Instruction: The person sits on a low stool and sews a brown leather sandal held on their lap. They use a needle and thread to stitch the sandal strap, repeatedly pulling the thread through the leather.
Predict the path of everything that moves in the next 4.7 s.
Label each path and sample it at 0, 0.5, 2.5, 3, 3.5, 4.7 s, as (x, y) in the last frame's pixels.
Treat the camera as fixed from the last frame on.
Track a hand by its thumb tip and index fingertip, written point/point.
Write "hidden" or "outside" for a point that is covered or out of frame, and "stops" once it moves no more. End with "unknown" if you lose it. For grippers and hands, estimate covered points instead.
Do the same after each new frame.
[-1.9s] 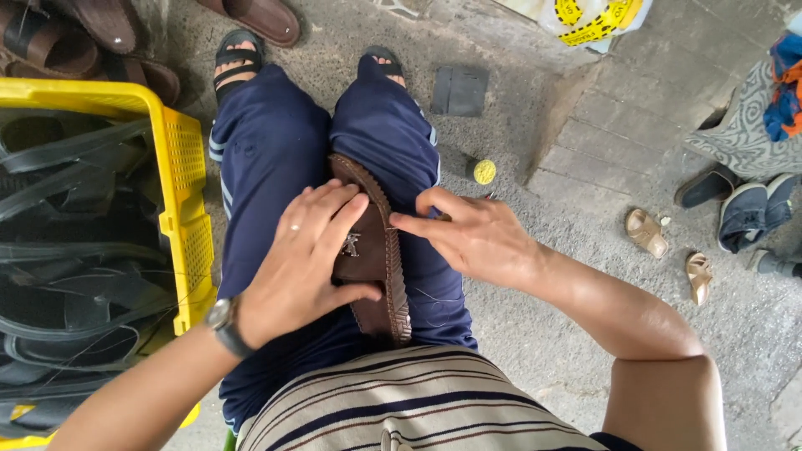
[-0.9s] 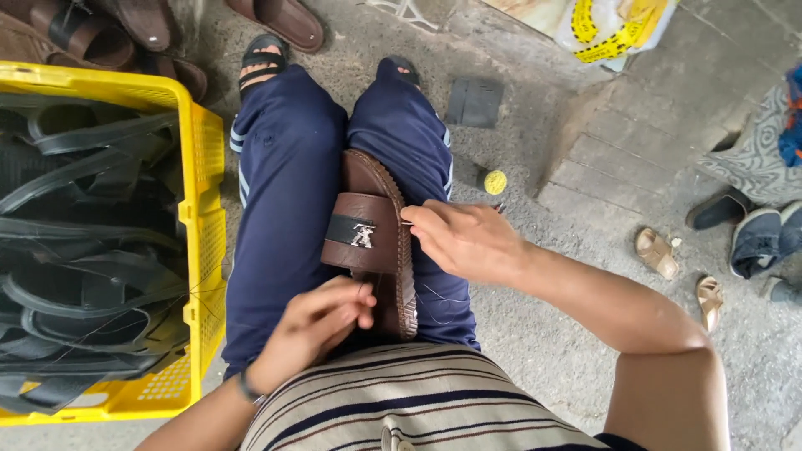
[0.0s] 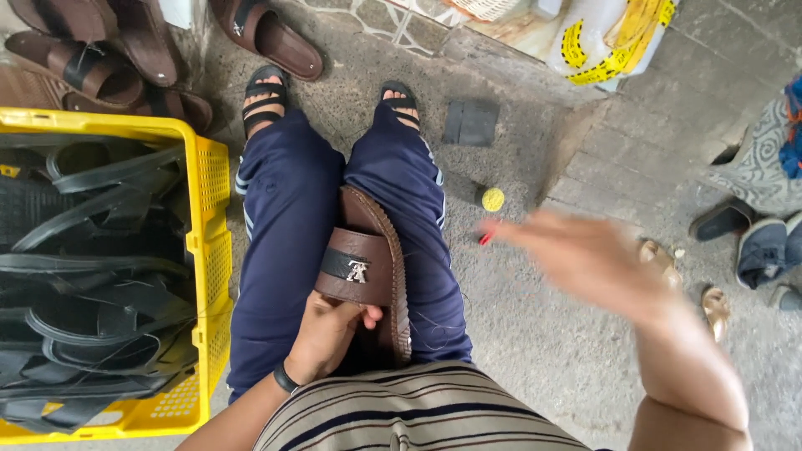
brown leather sandal with metal emblem: (372, 276) (372, 264) (372, 264) (372, 264) (372, 264) (381, 261)
stitching awl needle: hidden hidden hidden (476, 258) (470, 240) (434, 242)
thin dark thread: (345, 323) (296, 317) hidden (431, 302) hidden (423, 297)
left hand: (369, 305)/(371, 311) (332, 257)/(330, 211) (140, 61)/(130, 71) (325, 223)/(321, 183) (236, 186)/(252, 126) (391, 298)/(370, 209)
right hand: (556, 247)/(481, 227) (424, 274)/(420, 293) unknown

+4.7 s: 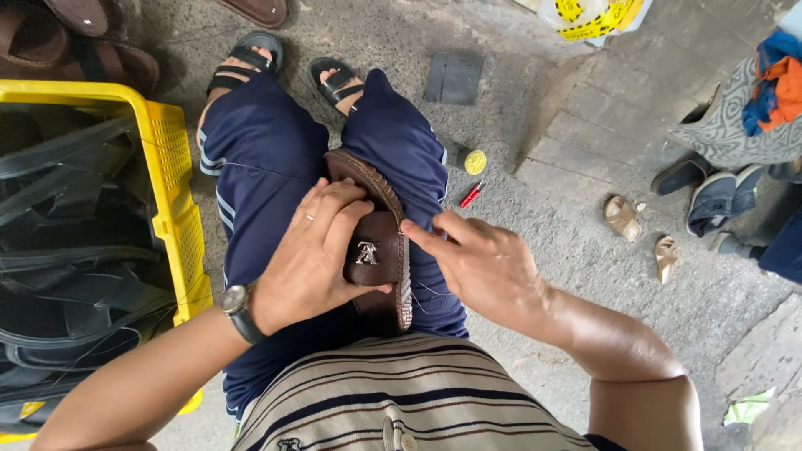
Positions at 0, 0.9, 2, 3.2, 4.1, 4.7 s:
stitching awl needle: (439, 233) (414, 233) (414, 252) (422, 230) (436, 225) hidden
thin dark thread: (429, 291) (384, 213) hidden hidden hidden hidden
left hand: (395, 292)/(371, 203) (362, 212)/(377, 214) (323, 201)/(346, 211) (296, 225)/(288, 186) (382, 300)/(368, 210) (399, 284)/(376, 209)
right hand: (439, 240)/(407, 226) (417, 247)/(414, 233) (411, 256)/(405, 247) (449, 244)/(426, 237) (436, 230)/(403, 223) (440, 238)/(406, 223)

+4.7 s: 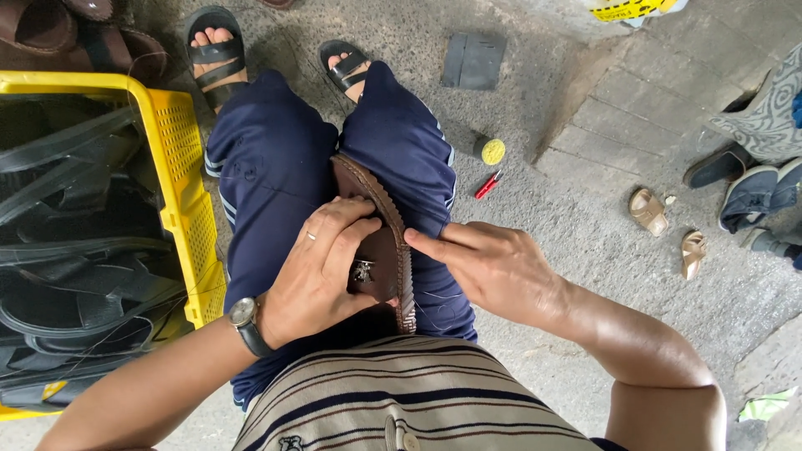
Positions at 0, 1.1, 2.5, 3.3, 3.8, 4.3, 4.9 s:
stitching awl needle: hidden hidden hidden hidden hidden (439, 235) (406, 245)
left hand: (402, 301)/(378, 224) (361, 309)/(368, 214) (342, 222)/(361, 214) (168, 178)/(190, 144) (337, 169)/(339, 199) (372, 317)/(366, 224) (332, 227)/(342, 218)
right hand: (447, 252)/(410, 236) (407, 255)/(407, 239) (429, 312)/(400, 310) (661, 164)/(679, 145) (432, 223)/(380, 217) (439, 249)/(402, 232) (404, 256)/(406, 237)

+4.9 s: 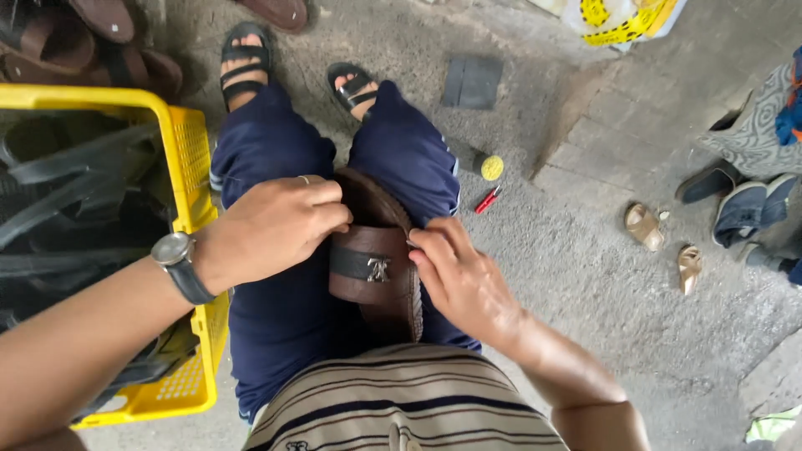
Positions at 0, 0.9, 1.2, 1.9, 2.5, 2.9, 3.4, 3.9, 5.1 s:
stitching awl needle: (414, 244) (527, 239) (507, 245) (470, 256) (449, 257) (435, 258) (419, 259) (455, 229) (424, 241)
thin dark thread: hidden (438, 235) (442, 254) (451, 296) (383, 249) (332, 214) (338, 207) (450, 294) hidden
left hand: (342, 228)/(351, 219) (358, 214)/(382, 217) (325, 233)/(382, 212) (353, 220)/(388, 210) (324, 217)/(355, 207) (286, 210)/(281, 162) (289, 139)/(285, 191) (402, 302)/(381, 220) (368, 214)/(372, 211)
right hand: (412, 255)/(413, 237) (518, 250)/(475, 224) (421, 296)/(419, 298) (466, 258)/(456, 244) (459, 278)/(457, 277) (575, 183)/(588, 180) (423, 236)/(397, 214) (455, 231)/(416, 225) (421, 253)/(426, 230)

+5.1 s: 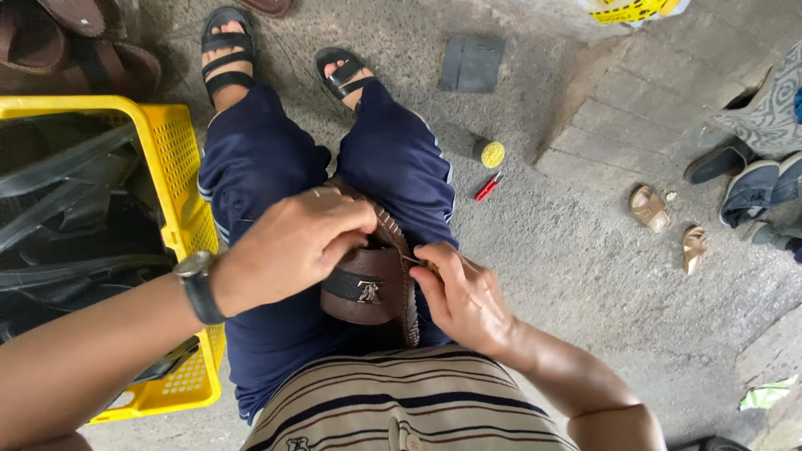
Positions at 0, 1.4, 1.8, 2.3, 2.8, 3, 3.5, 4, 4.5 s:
thin dark thread: hidden (289, 228) hidden hidden hidden hidden (381, 238) (348, 237) (300, 234)
left hand: (360, 241)/(363, 239) (144, 204)/(173, 183) (331, 262)/(325, 297) (250, 174)/(235, 164) (386, 300)/(376, 227) (343, 281)/(333, 253) (367, 247)/(379, 225) (340, 246)/(373, 238) (190, 215)/(218, 193)
right hand: (417, 275)/(422, 252) (717, 164)/(712, 159) (428, 253)/(408, 245) (422, 273)/(403, 240) (413, 258)/(402, 248) (408, 275)/(405, 256) (410, 275)/(405, 248) (408, 329)/(397, 324) (782, 237)/outside

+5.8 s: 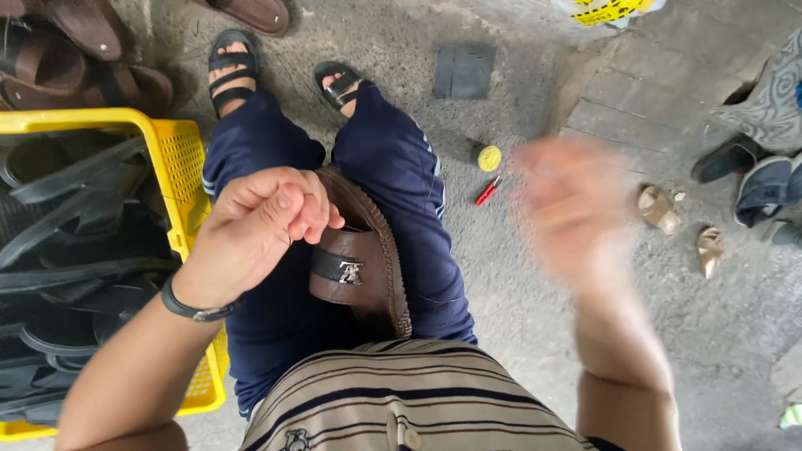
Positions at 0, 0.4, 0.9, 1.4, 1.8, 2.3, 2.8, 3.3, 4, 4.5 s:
stitching awl needle: hidden (386, 263) (399, 233) (391, 234) (384, 235) (403, 238) (413, 247) (425, 257) (433, 265) (434, 262)
thin dark thread: hidden (421, 301) (426, 300) (405, 275) (387, 253) (361, 223) hidden hidden (401, 263) (406, 251)
left hand: (295, 195)/(301, 237) (246, 199)/(266, 225) (276, 243)/(263, 180) (382, 308)/(353, 230) (350, 302)/(346, 209) (341, 233)/(358, 233) (345, 233)/(360, 217) (320, 229)/(357, 213) (328, 227)/(348, 220) (330, 229)/(347, 222)
right hand: (588, 176)/(581, 157) (392, 223)/(383, 228) (423, 233)/(396, 225) (434, 242)/(388, 224) (394, 245)/(392, 230) (400, 249)/(398, 227) (460, 234)/(427, 214) (392, 277)/(393, 258) (404, 265)/(397, 257) (400, 264)/(402, 261)

